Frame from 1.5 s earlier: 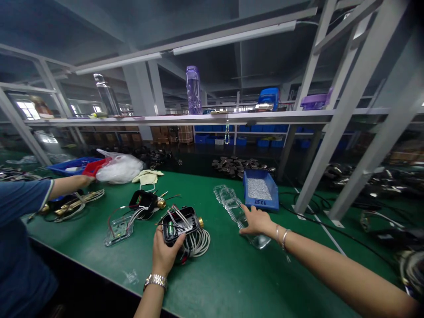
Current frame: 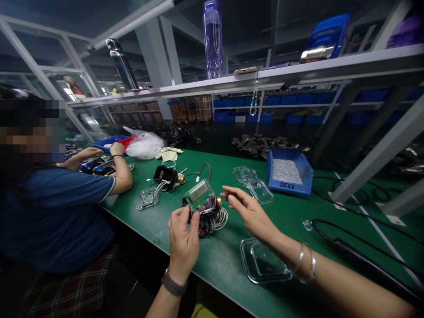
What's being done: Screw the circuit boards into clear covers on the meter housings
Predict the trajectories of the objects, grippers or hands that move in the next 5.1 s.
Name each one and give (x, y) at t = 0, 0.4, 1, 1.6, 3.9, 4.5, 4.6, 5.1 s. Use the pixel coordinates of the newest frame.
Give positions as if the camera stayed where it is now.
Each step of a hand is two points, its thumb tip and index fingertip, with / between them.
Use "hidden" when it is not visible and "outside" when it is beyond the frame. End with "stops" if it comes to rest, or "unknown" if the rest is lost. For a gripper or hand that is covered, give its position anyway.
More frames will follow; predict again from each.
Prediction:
green circuit board: (199, 195) (227, 259) (228, 271) (226, 254) hidden (249, 259) stops
clear plastic cover: (265, 261) (265, 261) (265, 261) (263, 252) (249, 261) stops
black electric screwdriver: (374, 269) (374, 269) (374, 269) (374, 269) (388, 199) (369, 212) (358, 215) (343, 215)
left hand: (197, 215)/(200, 207) (204, 252)/(219, 243) (234, 277)/(229, 253) (235, 264)/(234, 259) unknown
right hand: (227, 198)/(221, 191) (236, 236)/(231, 247) (233, 261)/(233, 269) (255, 275)/(249, 248) (344, 199)/(352, 191) (393, 214)/(357, 195) (388, 214)/(349, 197) (361, 216)/(330, 199)

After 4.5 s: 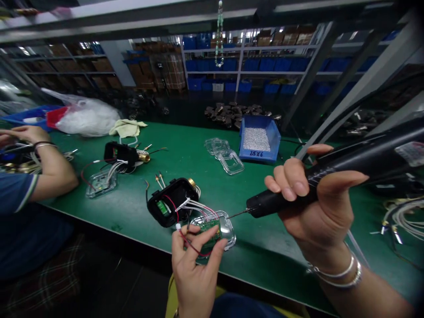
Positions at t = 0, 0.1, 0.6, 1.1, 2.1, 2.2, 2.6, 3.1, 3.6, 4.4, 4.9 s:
green circuit board: (209, 233) (209, 233) (209, 231) (210, 231) (215, 228) (215, 226) (216, 225) (218, 230) (217, 228) (210, 234) (214, 236)
black electric screwdriver: (338, 172) (323, 178) (303, 181) (303, 182) (317, 179) (319, 177) (327, 173) (304, 174) (298, 177) (314, 174) (314, 174)
left hand: (220, 240)/(216, 229) (219, 239)/(215, 225) (216, 237)/(216, 235) (216, 238)/(216, 235) (224, 241)/(223, 234) (224, 240)/(224, 234) (217, 232)/(219, 230) (226, 230)/(224, 219) (222, 231)/(225, 231) (221, 238)/(222, 235) (211, 240)/(214, 236)
right hand: (360, 172)/(319, 153) (357, 172)/(310, 157) (323, 179)/(289, 161) (328, 188)/(292, 166) (352, 164)/(321, 153) (357, 159)/(326, 150) (357, 152)/(342, 144) (321, 165)/(300, 156) (311, 177)/(290, 163) (335, 154)/(325, 150) (335, 150)/(321, 149)

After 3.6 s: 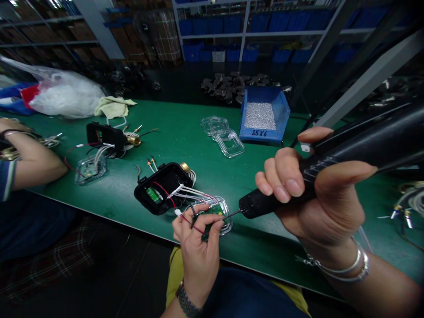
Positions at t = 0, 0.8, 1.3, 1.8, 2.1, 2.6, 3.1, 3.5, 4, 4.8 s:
green circuit board: (211, 216) (203, 222) (207, 224) (215, 212) (215, 213) (216, 213) (218, 214) (218, 216) (217, 215) (214, 213)
black electric screwdriver: (331, 163) (353, 157) (352, 157) (327, 155) (308, 158) (287, 166) (270, 173) (263, 175) (254, 182) (385, 143)
left hand: (216, 220)/(220, 219) (215, 225)/(216, 223) (204, 228)/(207, 225) (214, 215)/(217, 215) (213, 218)/(217, 217) (215, 218)/(217, 216) (216, 218)/(218, 215) (215, 217)/(218, 215) (214, 216)/(218, 214) (213, 219)/(216, 211)

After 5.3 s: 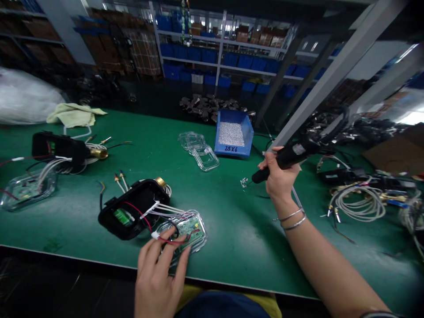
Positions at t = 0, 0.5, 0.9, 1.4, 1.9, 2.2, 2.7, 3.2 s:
green circuit board: (188, 230) (187, 230) (187, 230) (187, 230) (182, 238) stops
clear plastic cover: (184, 233) (180, 235) (180, 235) (180, 235) (177, 242) (180, 237) stops
black electric screwdriver: (291, 155) (314, 175) (286, 205) (263, 215) (228, 228) (208, 245) (203, 237) (198, 218)
left hand: (187, 249)/(186, 238) (202, 254)/(197, 246) (192, 245)/(196, 248) (176, 260)/(186, 254) (183, 261)/(161, 240) (176, 243)/(169, 235) (175, 244)/(167, 241) (176, 244)/(168, 238)
right hand: (267, 153)/(274, 150) (303, 162)/(301, 153) (306, 208)/(278, 182) (255, 227)/(242, 195) (172, 265)/(188, 218) (134, 299)/(148, 243) (129, 279)/(148, 230) (123, 244)/(142, 222)

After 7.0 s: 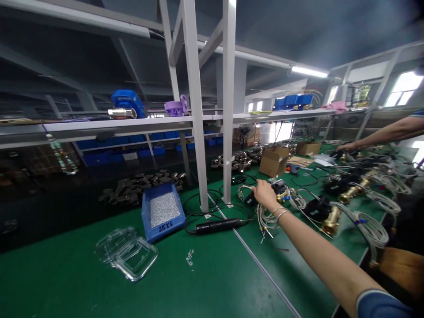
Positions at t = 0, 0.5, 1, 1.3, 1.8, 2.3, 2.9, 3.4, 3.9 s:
clear plastic cover: (137, 259) (137, 259) (137, 259) (137, 259) (130, 265) (135, 256) outside outside outside
black meter housing with cables: (255, 196) (256, 195) (122, 293) hidden outside outside stops
right hand: (251, 190)/(255, 184) (259, 188)/(263, 190) (147, 263)/(159, 280) unknown

